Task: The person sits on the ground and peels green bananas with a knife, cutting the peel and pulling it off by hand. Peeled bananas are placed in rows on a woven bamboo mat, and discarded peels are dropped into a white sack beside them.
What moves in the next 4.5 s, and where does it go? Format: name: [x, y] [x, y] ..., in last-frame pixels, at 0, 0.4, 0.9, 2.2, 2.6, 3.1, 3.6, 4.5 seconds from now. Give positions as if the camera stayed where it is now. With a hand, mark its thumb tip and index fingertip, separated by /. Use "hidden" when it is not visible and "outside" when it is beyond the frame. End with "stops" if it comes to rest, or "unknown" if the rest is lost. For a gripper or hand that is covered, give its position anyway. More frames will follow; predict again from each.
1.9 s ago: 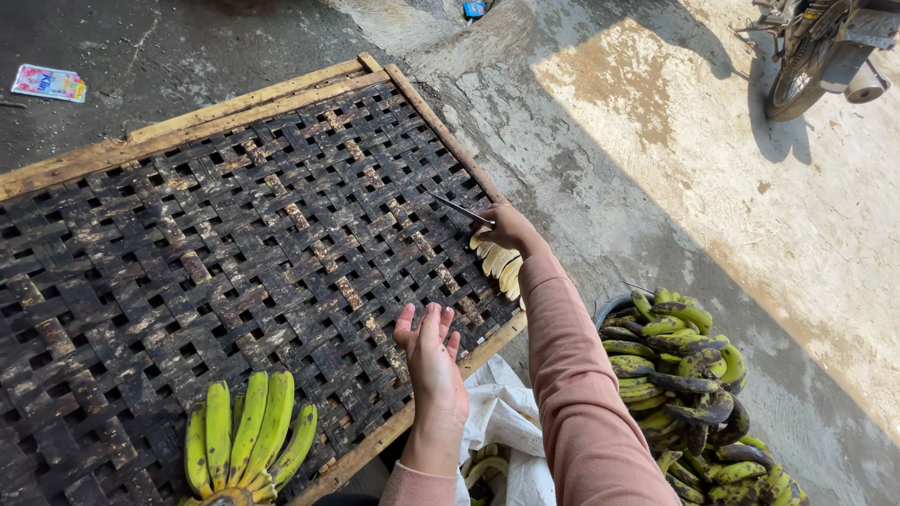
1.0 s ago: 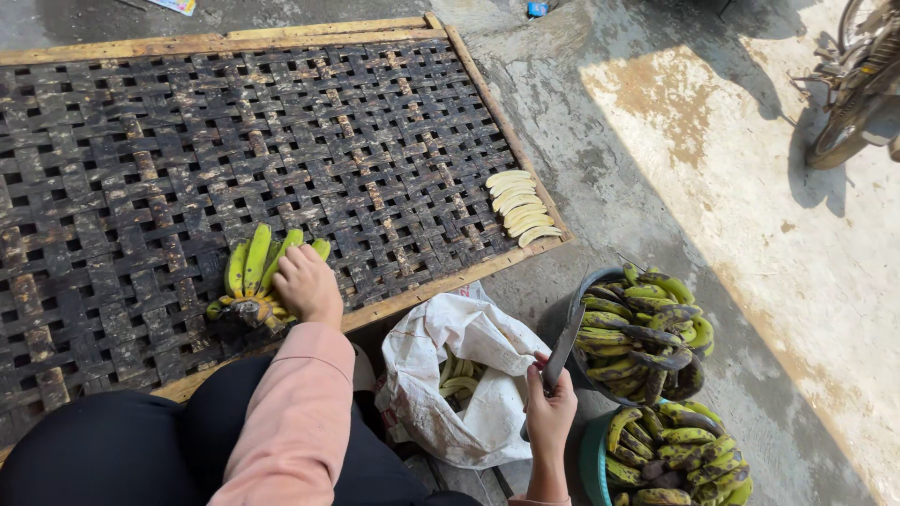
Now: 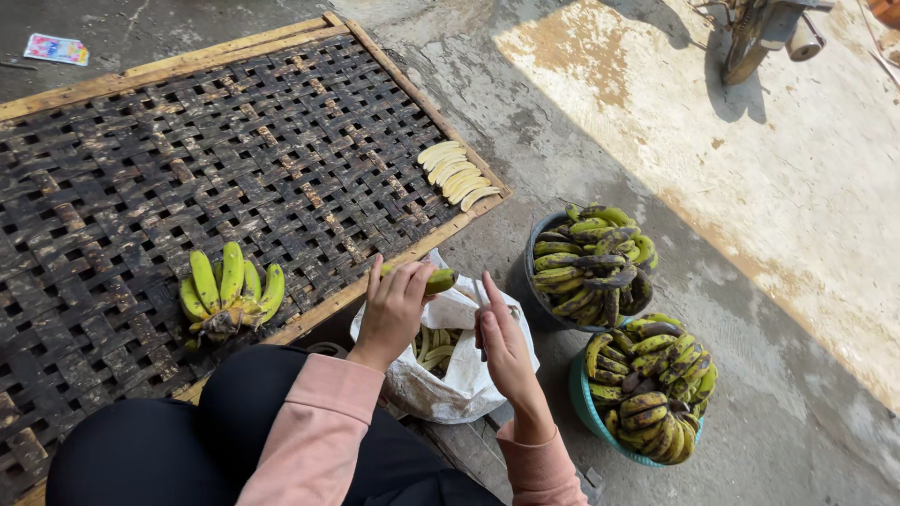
kitchen knife: [481, 318] [455, 299] [506, 296] [636, 271] [617, 226] [635, 246] [614, 247] [693, 258]
banana: [419, 278] [435, 290] [454, 282] [488, 171] [565, 236] [517, 216] [568, 219] [639, 161]
left hand: [432, 290]/[430, 264] [443, 307]/[450, 285] [448, 295]/[468, 274] [446, 186]/[445, 165] [545, 242]/[535, 215] [472, 211]/[485, 213] [543, 239]/[520, 216] [530, 169]/[525, 150]
right hand: [485, 314]/[486, 278] [467, 326]/[482, 291] [519, 291]/[492, 308] [612, 270]/[601, 284] [576, 252]/[584, 229] [609, 235]/[599, 247] [577, 281]/[587, 253] [732, 260]/[663, 231]

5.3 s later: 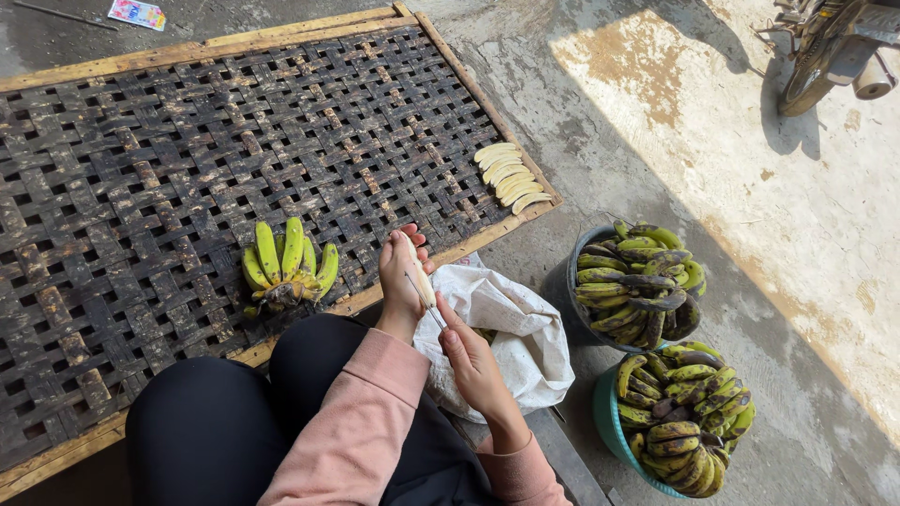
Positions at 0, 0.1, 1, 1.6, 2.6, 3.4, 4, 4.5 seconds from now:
kitchen knife: [433, 315] [428, 315] [430, 301] [435, 198] [478, 148] [437, 169] [462, 146] [441, 164]
banana: [418, 274] [414, 276] [424, 280] [419, 211] [407, 201] [413, 192] [455, 174] [443, 174]
left hand: [395, 232]/[411, 228] [394, 233]/[410, 230] [405, 250]/[421, 245] [434, 214]/[438, 213] [397, 193]/[401, 185] [408, 198]/[404, 198] [398, 195]/[388, 199] [392, 191]/[379, 194]
right hand: [443, 332]/[439, 294] [440, 333]/[436, 296] [422, 296]/[423, 261] [445, 216]/[462, 186] [472, 166]/[473, 164] [429, 183]/[430, 182] [466, 169]/[470, 166] [452, 174]/[439, 171]

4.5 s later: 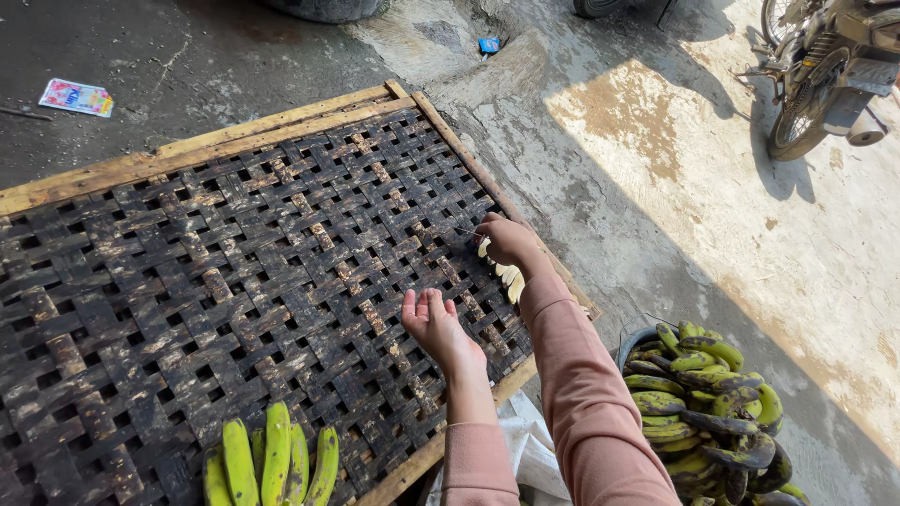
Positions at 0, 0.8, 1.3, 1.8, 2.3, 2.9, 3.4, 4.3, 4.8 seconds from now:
kitchen knife: [481, 233] [617, 428] [707, 498] outside outside [639, 501] outside [649, 448] outside
small bunch of green bananas: [270, 461] [270, 461] [281, 437] outside stops
banana: [484, 246] [504, 238] stops
banana: [217, 481] [217, 481] [232, 438] [176, 436] [598, 471] [590, 499] [531, 462] [531, 441] [552, 461]
left hand: [432, 293]/[410, 292] [133, 442]/[89, 421] [266, 450]/[261, 446] [236, 400]/[181, 396] [598, 487]/[602, 445] outside/[621, 498] [536, 464]/[524, 422] [522, 422]/[540, 419] [549, 444]/[560, 447]
right hand: [496, 246]/[477, 242] [597, 455]/[599, 400] outside/[683, 467] outside outside/[683, 498] outside/[616, 501] [603, 492]/outside [633, 471]/[625, 469] outside/[584, 486]

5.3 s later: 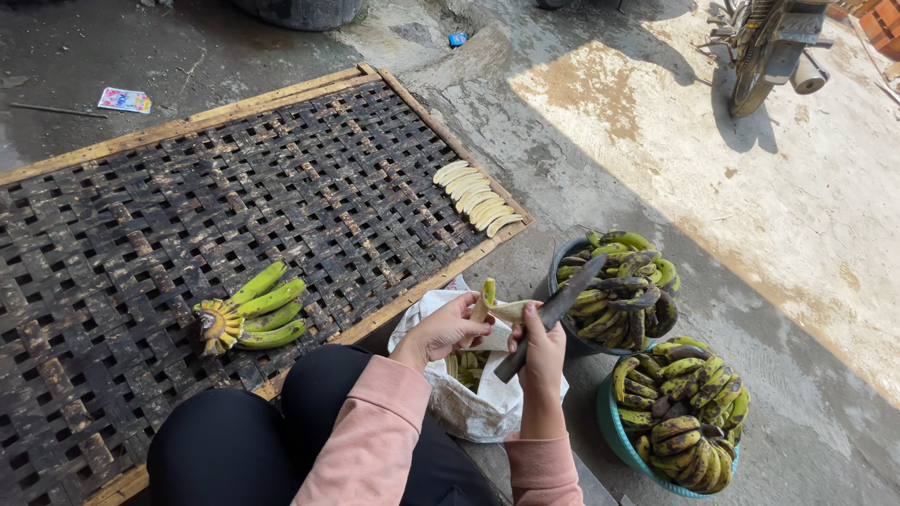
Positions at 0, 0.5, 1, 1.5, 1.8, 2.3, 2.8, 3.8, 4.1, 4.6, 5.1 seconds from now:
kitchen knife: [551, 315] [470, 321] [426, 308] [430, 310] [421, 289] [413, 268] [509, 312] [521, 326] [517, 332] [496, 305] [505, 320]
banana: [482, 305] [436, 284] [417, 285] [421, 287] [423, 289] [410, 275] [392, 279] [357, 287] stops
banana: hidden hidden hidden hidden hidden hidden hidden [254, 249] [460, 266] [462, 293] [470, 301]
left hand: [489, 324]/[491, 303] [414, 252]/[434, 247] [390, 257]/[408, 255] [413, 262]/[419, 260] [412, 264]/[422, 261] [417, 261]/[420, 265] [337, 240]/[319, 194] [208, 234]/[249, 228] [466, 280]/[471, 253] [471, 311]/[483, 293] [474, 316]/[488, 300]
right hand: [533, 307]/[529, 307] [483, 341]/[477, 311] [443, 337]/[437, 304] [437, 319]/[431, 289] [434, 308]/[430, 276] [425, 292]/[431, 253] [510, 328]/[532, 297] [522, 348]/[539, 321] [524, 324]/[532, 288] [499, 334]/[512, 297] [517, 314]/[497, 308]

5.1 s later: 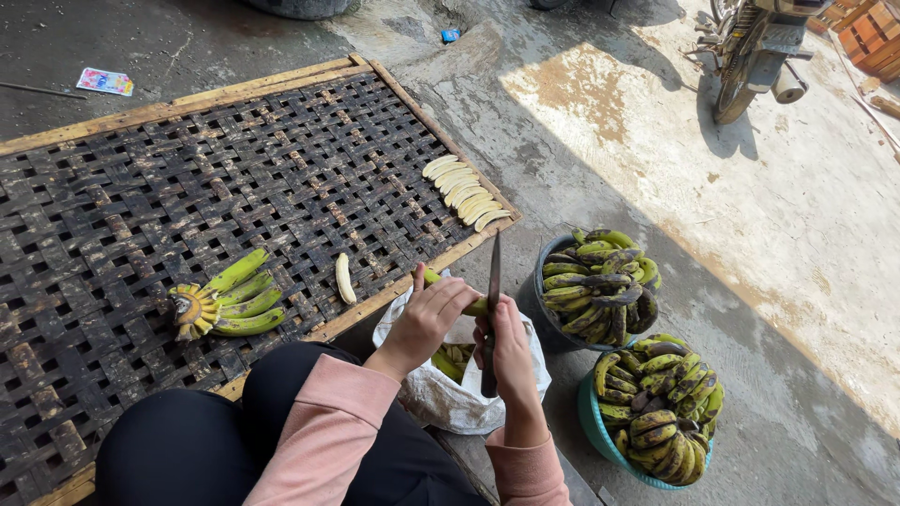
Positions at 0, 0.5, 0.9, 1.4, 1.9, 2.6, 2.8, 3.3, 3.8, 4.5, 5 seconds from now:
kitchen knife: [491, 312] [493, 364] [474, 279] [501, 310] [504, 294] [555, 313] [499, 325] [510, 317] [491, 300] [485, 313] [483, 333]
banana: [456, 292] [405, 265] [440, 287] [436, 298] [457, 312] [418, 289] [426, 281] [428, 284] [443, 301] [448, 314] [433, 308]
left hand: [459, 308]/[474, 292] [405, 259]/[408, 240] [437, 281]/[441, 268] [429, 277]/[445, 277] [446, 294]/[459, 332] [418, 267]/[421, 258] [421, 263]/[418, 259] [410, 254]/[421, 258] [435, 266]/[453, 273] [443, 276]/[461, 290] [432, 276]/[442, 280]
right hand: [502, 307]/[482, 300] [501, 343]/[487, 346] [457, 299]/[459, 297] [484, 312]/[482, 300] [482, 294]/[479, 293] [530, 305]/[527, 306] [480, 330]/[492, 312] [484, 331]/[486, 327] [467, 307]/[487, 291] [459, 320]/[485, 303] [494, 362]/[498, 313]

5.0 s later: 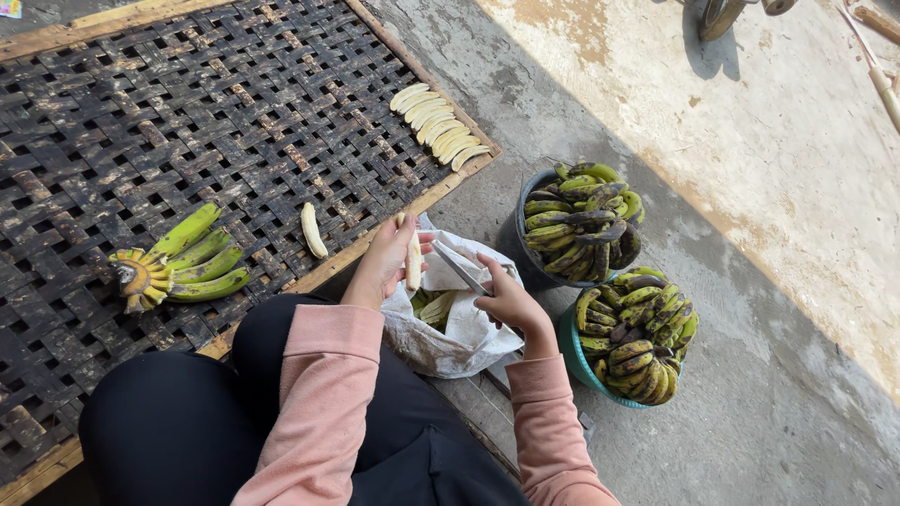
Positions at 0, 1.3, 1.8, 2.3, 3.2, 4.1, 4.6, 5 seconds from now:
kitchen knife: [465, 277] [408, 272] [395, 271] [388, 266] [412, 205] [462, 232] [458, 232] [469, 254]
banana: [412, 254] [390, 239] [379, 237] [377, 243] hidden [309, 228] stops
banana: [187, 231] [187, 231] [187, 231] [187, 231] [187, 231] [116, 208] [426, 225] [431, 235]
left hand: [408, 220]/[420, 224] [362, 208]/[383, 208] [350, 203]/[369, 204] [364, 214]/[375, 213] [301, 199]/[271, 163] [33, 195]/[79, 180] [432, 238]/[444, 217] [436, 254]/[448, 232]
right hand: [479, 305]/[480, 255] [420, 294]/[413, 261] [405, 289]/[399, 257] [389, 267]/[383, 234] [421, 231]/[436, 186] [463, 256]/[487, 222] [464, 261]/[475, 220] [481, 252]/[460, 249]

